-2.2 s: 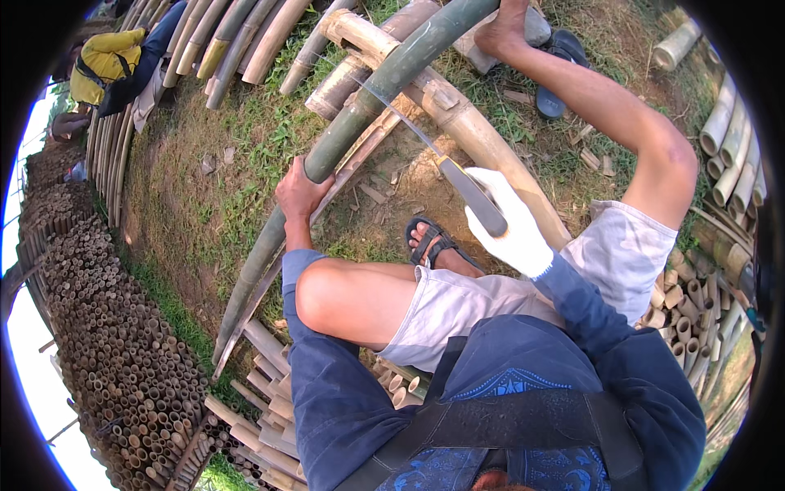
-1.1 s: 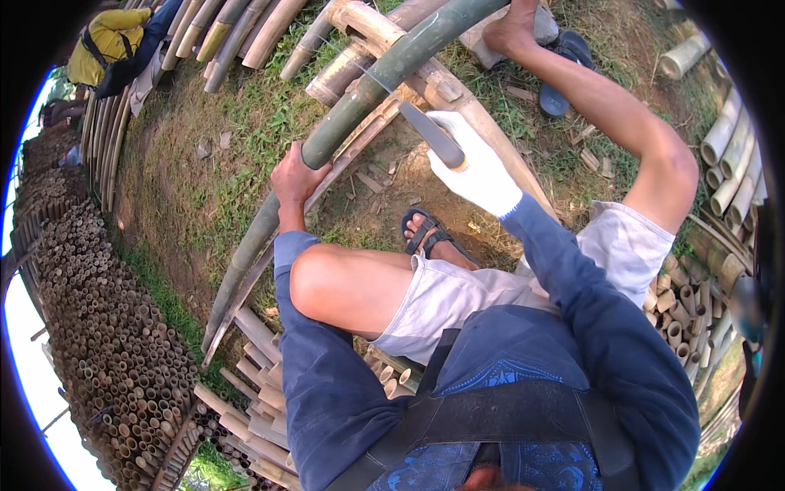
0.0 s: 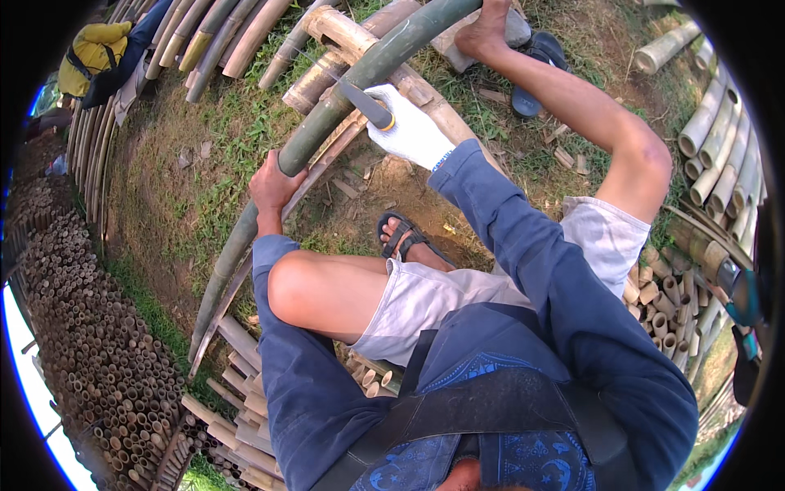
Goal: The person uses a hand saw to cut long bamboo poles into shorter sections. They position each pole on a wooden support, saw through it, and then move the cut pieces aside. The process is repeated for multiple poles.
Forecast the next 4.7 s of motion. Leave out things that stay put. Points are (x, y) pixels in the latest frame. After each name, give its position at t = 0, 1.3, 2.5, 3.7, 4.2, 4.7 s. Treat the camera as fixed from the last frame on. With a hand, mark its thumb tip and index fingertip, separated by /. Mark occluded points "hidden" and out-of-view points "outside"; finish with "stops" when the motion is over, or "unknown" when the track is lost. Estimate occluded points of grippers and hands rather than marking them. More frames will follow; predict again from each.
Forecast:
hand saw with yellow and grey handle: (353, 95) (427, 158) (438, 182) (373, 150) (332, 141) (315, 264)
long green bamboo pole: (411, 36) (398, 36) (396, 32) (426, 17) stops
short green bamboo section: hidden hidden hidden (218, 222) (264, 266) (284, 285)
left hand: (304, 174)/(278, 161) (302, 175)/(276, 159) (304, 173)/(275, 153) (312, 109)/(285, 79) (382, 192)/(353, 133) (259, 282)/(269, 283)
right hand: (372, 137)/(371, 108) (455, 216)/(451, 182) (474, 233)/(472, 197) (422, 208)/(416, 174) (408, 182)/(413, 151) (444, 92)/(451, 70)

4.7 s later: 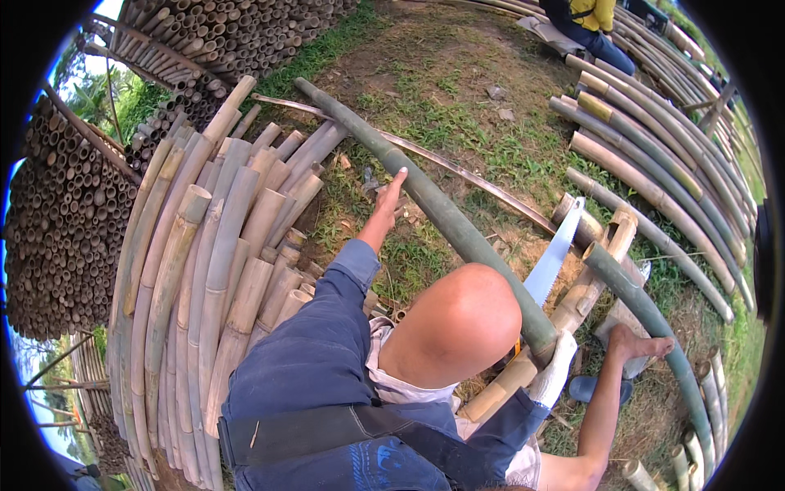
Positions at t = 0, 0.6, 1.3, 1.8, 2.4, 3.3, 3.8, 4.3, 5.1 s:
long green bamboo pole: (656, 322) (656, 322) (656, 322) (656, 322) (656, 322) (703, 351) (697, 325) (684, 296) (693, 328)
short green bamboo section: (432, 203) (410, 155) (167, 252) (111, 261) (137, 231) hidden hidden hidden hidden
left hand: (415, 172)/(404, 180) (437, 169)/(442, 167) (160, 248)/(170, 238) (126, 206)/(126, 220) (543, 245)/(555, 222) (580, 269)/(597, 251) (449, 127)/(464, 116) (582, 268)/(626, 240) (537, 214)/(565, 197)
right hand: (597, 327)/(607, 328) (639, 319)/(674, 338) (428, 60)/(431, 71) (559, 158)/(548, 137) (638, 389)/(641, 377) (658, 382)/(647, 369) (656, 296)/(649, 286) (528, 287)/(520, 270) (678, 342)/(673, 327)

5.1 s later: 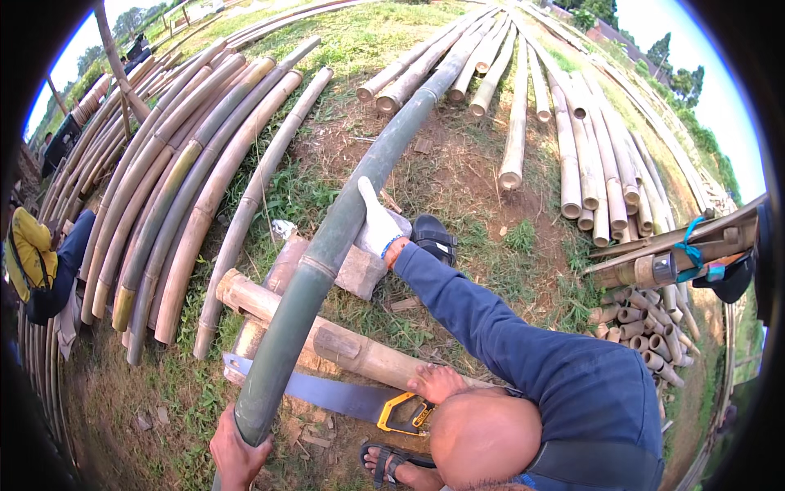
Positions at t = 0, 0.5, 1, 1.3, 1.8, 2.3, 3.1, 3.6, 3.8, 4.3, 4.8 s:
long green bamboo pole: (352, 209) (288, 303) (291, 379) (292, 355) (273, 365) (286, 339) (326, 254) stops
thin pale split bamboo strip: outside outside outside outside outside outside outside outside outside outside (239, 490)
left hand: (268, 441)/(234, 406) outside (312, 409)/(273, 394) (286, 399)/(265, 381) (269, 427)/(234, 417) outside/(238, 490) outside outside outside outside (225, 487)/outside
right hand: (361, 181)/(343, 190) (292, 419)/(276, 411) (399, 219)/(389, 223) (379, 168)/(363, 186) (344, 205)/(340, 221) (346, 249)/(337, 261) (386, 469)/(352, 458) (368, 487)/(326, 486) (357, 485)/(314, 481) (324, 427)/(287, 429) (292, 369)/(260, 366)

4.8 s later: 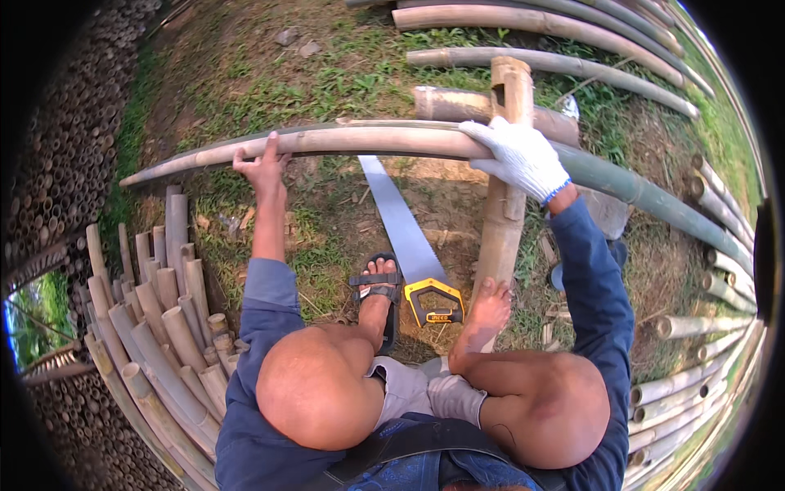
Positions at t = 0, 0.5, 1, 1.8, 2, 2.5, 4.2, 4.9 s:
hand saw with yellow and grey handle: (407, 239) (407, 239) (407, 239) (398, 232) (403, 229) (544, 317) (535, 198) (513, 180)
thin pale split bamboo strip: (307, 141) (342, 126) (332, 134) (356, 135) (383, 129) (404, 130) (334, 152) (327, 146)
left hand: (281, 129)/(248, 141) (273, 128)/(245, 135) (425, 146)/(419, 115) (413, 153)/(409, 105) (416, 152)/(409, 105) (431, 155)/(444, 103) (457, 176)/(453, 123) (479, 165)/(463, 119)
right hand: (482, 161)/(472, 127) (469, 149)/(465, 118) (480, 199)/(483, 178) (473, 263)/(488, 254) (450, 290)/(472, 270) (546, 389)/(560, 347) (517, 280)/(541, 265) (497, 259)/(531, 236)

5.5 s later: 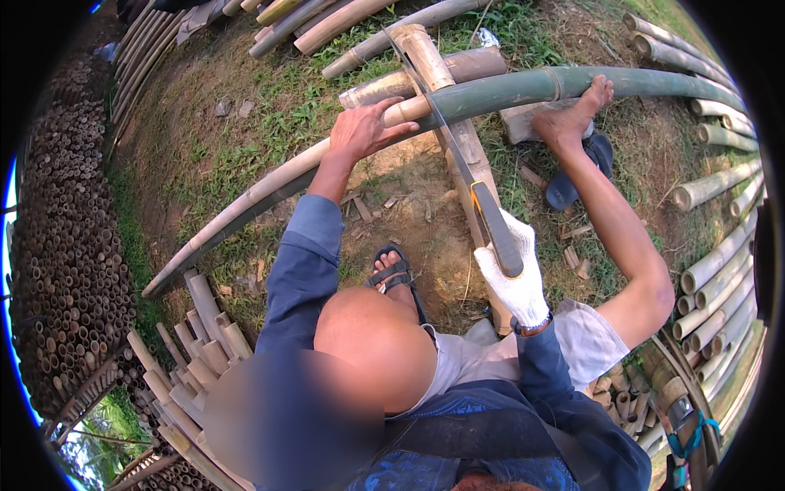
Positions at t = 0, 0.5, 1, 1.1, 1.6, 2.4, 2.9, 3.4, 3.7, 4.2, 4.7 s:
hand saw with yellow and grey handle: (464, 169) (435, 112) (446, 149) (453, 132) (446, 131) (465, 215) (456, 176) (434, 119) (474, 259) (487, 290) (444, 142)
long green bamboo pole: (478, 96) (478, 96) (478, 96) (478, 96) (473, 100) (466, 96) (465, 97) (468, 97) (457, 101) (462, 101) (463, 105)
thin pale split bamboo strip: (272, 183) (249, 197) (268, 191) (276, 186) (262, 163) stops
left hand: (419, 133)/(397, 102) (418, 132)/(396, 102) (416, 131)/(389, 104) (421, 128)/(394, 100) (415, 144)/(393, 102) (403, 141)/(385, 100) (405, 144)/(384, 101) (405, 141)/(386, 102) (401, 148)/(383, 109) stops
right hand: (477, 260)/(499, 220) (446, 178)/(460, 145) (453, 215)/(466, 175) (450, 194)/(463, 154) (447, 192)/(470, 152) (466, 283)/(485, 247) (456, 237)/(472, 200) (433, 168)/(447, 132) (476, 304)/(490, 269) (485, 338)/(501, 310) (438, 184)/(455, 146)

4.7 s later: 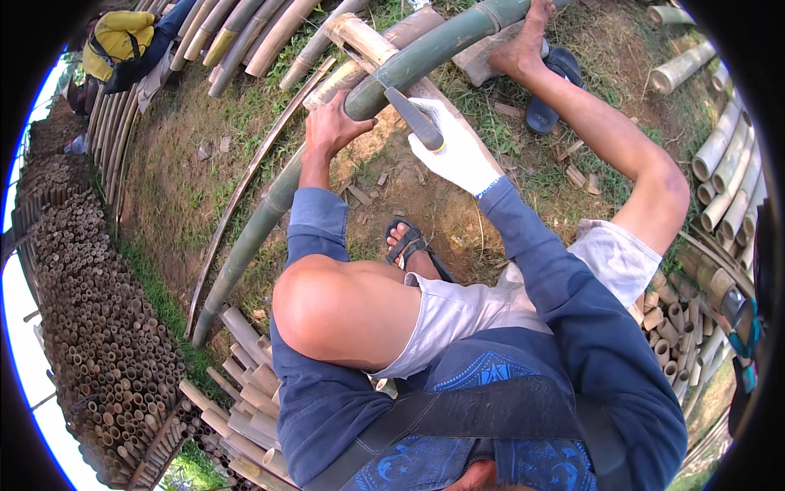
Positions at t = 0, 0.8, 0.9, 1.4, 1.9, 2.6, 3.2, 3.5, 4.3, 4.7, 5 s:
hand saw with yellow and grey handle: (396, 98) (432, 153) (487, 227) (435, 147) (390, 97) (450, 168) (453, 171) (412, 113) (384, 94) (402, 97) (364, 67)
long green bamboo pole: (411, 63) (396, 71) (393, 71) (398, 66) (402, 64) (395, 68) (396, 68) (402, 66) (394, 68) (403, 68) (401, 46)
left hand: (373, 124)/(346, 95) (366, 125)/(342, 95) (367, 127)/(343, 96) (367, 125)/(344, 95) (368, 123)/(344, 92) (362, 125)/(340, 94) (360, 127)/(338, 96) (369, 125)/(349, 94) (365, 128)/(347, 95) (380, 126)/(364, 91) (365, 120)/(353, 85)
right hand: (408, 138)/(408, 98) (455, 211)/(458, 170) (499, 277)/(503, 238) (459, 203)/(461, 166) (413, 148)/(412, 112) (471, 220)/(472, 181) (469, 217)/(468, 179) (433, 162)/(433, 127) (403, 136)/(406, 110) (417, 141)/(421, 113) (385, 110)/(388, 77)

